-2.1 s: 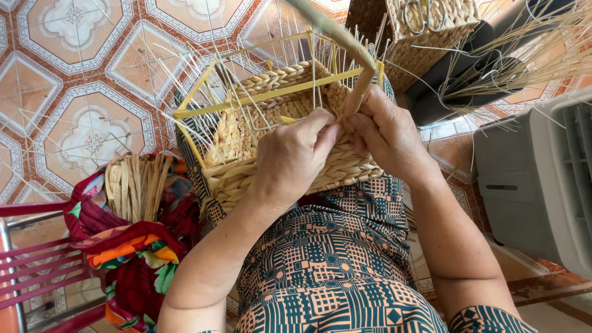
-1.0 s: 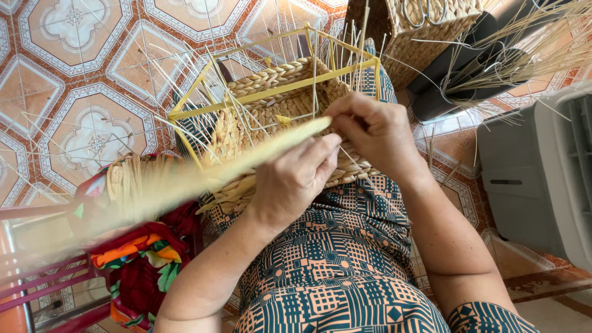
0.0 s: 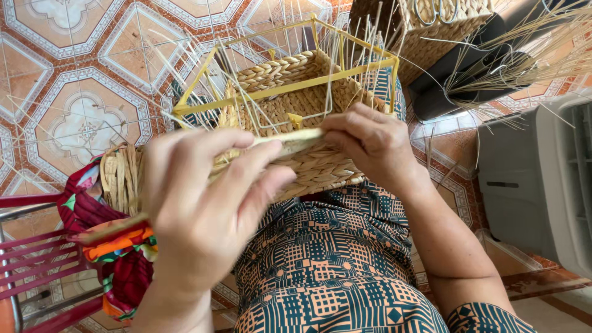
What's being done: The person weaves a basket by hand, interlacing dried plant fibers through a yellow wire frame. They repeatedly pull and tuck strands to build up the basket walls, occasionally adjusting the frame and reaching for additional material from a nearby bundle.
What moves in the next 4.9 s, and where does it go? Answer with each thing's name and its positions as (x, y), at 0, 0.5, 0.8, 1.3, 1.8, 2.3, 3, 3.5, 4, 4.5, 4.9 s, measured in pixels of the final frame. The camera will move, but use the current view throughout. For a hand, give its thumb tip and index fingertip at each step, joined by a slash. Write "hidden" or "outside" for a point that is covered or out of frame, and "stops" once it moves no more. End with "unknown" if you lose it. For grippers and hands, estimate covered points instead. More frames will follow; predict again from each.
dried fiber strand: (116, 228) (183, 230) (176, 199) (164, 143) (150, 82) (243, 102) (315, 53) (398, 162) (372, 150) (331, 137) (290, 137)
dried fiber strand: (278, 142) (386, 150) (223, 171) (254, 165) (282, 159) (307, 154) (288, 198) stops
left hand: (284, 179)/(262, 155) (329, 125)/(325, 132) (297, 166)/(290, 144) (291, 176)/(305, 140) (302, 170)/(291, 147) (295, 139)/(295, 129) (299, 131)/(301, 126) (300, 136)/(302, 128) (280, 136)/(285, 133) (268, 184)/(268, 184) (258, 170)/(248, 177)
right hand: (328, 135)/(326, 123) (341, 122)/(344, 120) (322, 129)/(316, 125) (347, 115)/(347, 114) (323, 130)/(323, 119) (325, 133)/(316, 119) (316, 120)/(317, 112) (316, 133)/(317, 124) (314, 137)/(321, 125) (333, 130)/(336, 124) (385, 126)/(384, 100)

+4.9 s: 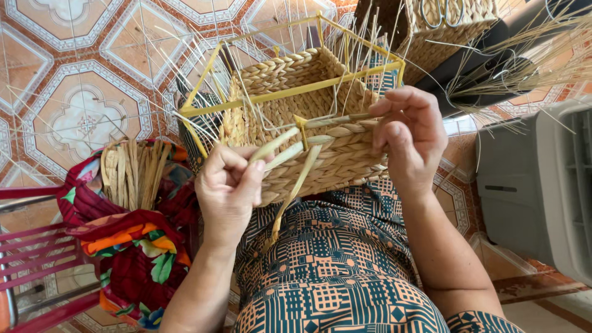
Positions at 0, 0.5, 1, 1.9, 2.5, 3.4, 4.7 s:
woven basket with yellow wire frame: (294, 118) (295, 118) (301, 120) (308, 119) (308, 114) (306, 115) (311, 114)
dried fiber strand: (296, 131) (258, 139) (182, 182) (218, 188) (191, 178) (143, 160) (152, 187)
dried fiber strand: (293, 192) (293, 192) (293, 192) (221, 102) (241, 209) hidden (211, 123)
left hand: (262, 164)/(252, 171) (227, 156)/(230, 151) (178, 180)/(196, 182) (204, 127)/(246, 146) (284, 174)/(259, 157) (280, 146)/(277, 141) (267, 138)/(269, 120)
right hand: (392, 123)/(392, 97) (410, 126)/(407, 114) (349, 139)/(341, 126) (306, 143)/(305, 130) (304, 139)/(296, 132) (292, 143)/(291, 134) (282, 136)/(279, 127)

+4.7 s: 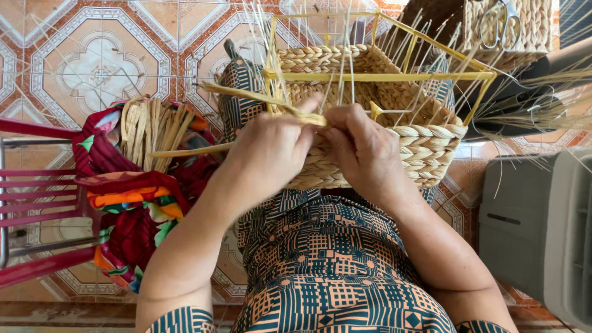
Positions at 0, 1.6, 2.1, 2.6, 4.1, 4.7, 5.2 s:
dried fiber strand: (194, 151) (260, 171) stops
dried fiber strand: (264, 98) (239, 142) stops
long dried fiber strand: hidden hidden (144, 114) (42, 28) (257, 233) (346, 296) (328, 224)
left hand: (315, 126)/(319, 108) (134, 113)/(134, 117) (144, 124)/(141, 124) (47, 74)/(51, 68) (351, 300)/(352, 287) (348, 309)/(350, 289) (335, 239)/(331, 225)
right hand: (331, 127)/(332, 118) (387, 143)/(382, 142) unknown

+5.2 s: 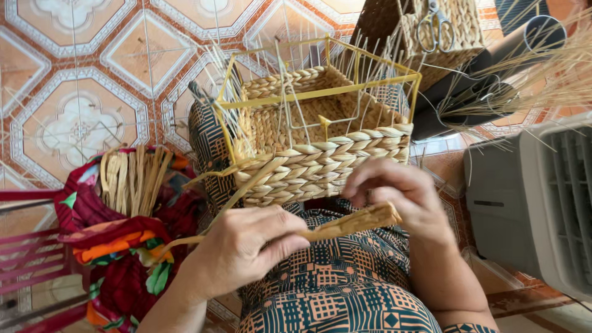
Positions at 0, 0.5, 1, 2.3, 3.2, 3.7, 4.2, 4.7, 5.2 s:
dried fiber strand: (245, 188) (245, 188) (262, 173) hidden (240, 109) (192, 181) (204, 196) (216, 211) (228, 226)
long dried fiber strand: (301, 236) (231, 209) (232, 190) (172, 192) (155, 195) (220, 206) (94, 245) (121, 157) (156, 83)
left hand: (310, 249)/(304, 236) (295, 233)/(289, 198) (216, 201)/(203, 181) (272, 195)/(254, 149) (255, 157)/(254, 147) (218, 181)/(209, 162) (219, 183)/(215, 168) (242, 183)/(231, 177) (230, 151)/(238, 129)
right hand: (359, 208)/(350, 192) (332, 211)/(337, 200) (290, 156)/(288, 134) (272, 142)/(276, 137) (273, 145)/(272, 139) (257, 152)/(258, 143) (241, 176)/(238, 160) (252, 154)/(253, 139) (250, 151)/(247, 143)

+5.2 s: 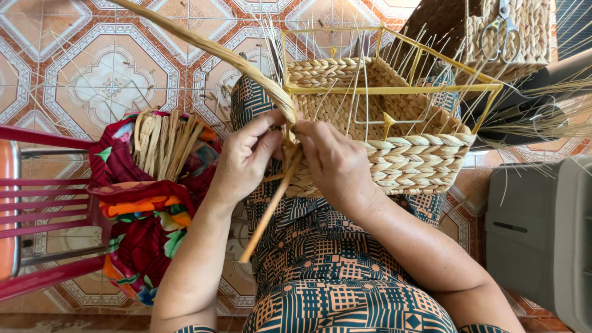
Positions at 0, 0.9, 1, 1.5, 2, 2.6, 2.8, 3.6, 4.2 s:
woven basket with yellow wire frame: (377, 118) (371, 120) (371, 120) (382, 122) (379, 119) (390, 115) (389, 101) (358, 110) (361, 103)
dried fiber strand: (271, 208) (258, 198) (258, 198) (264, 203) (176, 157) (298, 104) (395, 78) (438, 120) (426, 109)
long dried fiber strand: (217, 51) (226, 95) (187, 107) (200, 136) (233, 138) (272, 141) (339, 134) (378, 192) (378, 192)
left hand: (281, 133)/(292, 112) (216, 115)/(219, 112) (172, 107)/(181, 107) (267, 177)/(260, 152) (273, 145)/(273, 136) (262, 95)/(275, 86) (237, 62)/(239, 52) (248, 79)/(255, 77) (364, 121)/(369, 118)
right hand: (304, 136)/(302, 128) (351, 142)/(342, 137) (351, 141)/(342, 134) (302, 142)/(301, 132) (304, 140)/(300, 133) (344, 116)/(348, 116) (466, 107)/(483, 115) (456, 115)/(453, 105) (447, 118)/(449, 104)

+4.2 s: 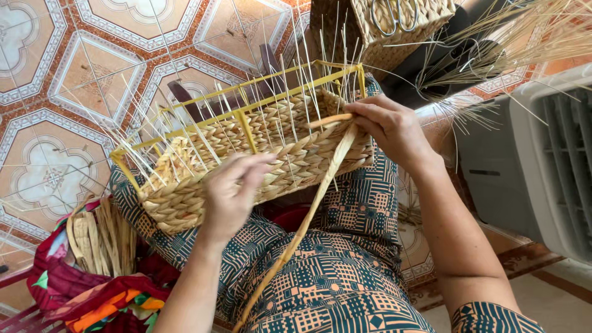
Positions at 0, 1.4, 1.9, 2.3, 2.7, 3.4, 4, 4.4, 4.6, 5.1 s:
dried fiber strand: (330, 120) (321, 134) (327, 128) (327, 128) (327, 128) (327, 128) hidden hidden hidden hidden
long dried fiber strand: (301, 231) (301, 231) (301, 231) (301, 231) (301, 231) (301, 231) (301, 231) (301, 231) (311, 222) (326, 133)
dried fiber strand: hidden hidden hidden (59, 225) (67, 192) (329, 181) (241, 210) (235, 208) (233, 207) hidden
left hand: (264, 166)/(271, 159) (290, 154)/(293, 148) (50, 223)/(47, 216) (101, 215)/(91, 215) (67, 184)/(73, 186) (332, 194)/(333, 170) (350, 119)/(345, 116) (349, 124)/(342, 120) (350, 121)/(340, 121) (322, 148)/(330, 131)
right hand: (357, 120)/(352, 106) (356, 108)/(360, 106) (403, 99)/(401, 90) (404, 104)/(399, 104) (398, 106)/(393, 102) (347, 182)/(356, 175) (361, 114)/(366, 110) (362, 131)/(368, 128) (356, 116)/(362, 114) (360, 103)/(360, 101)

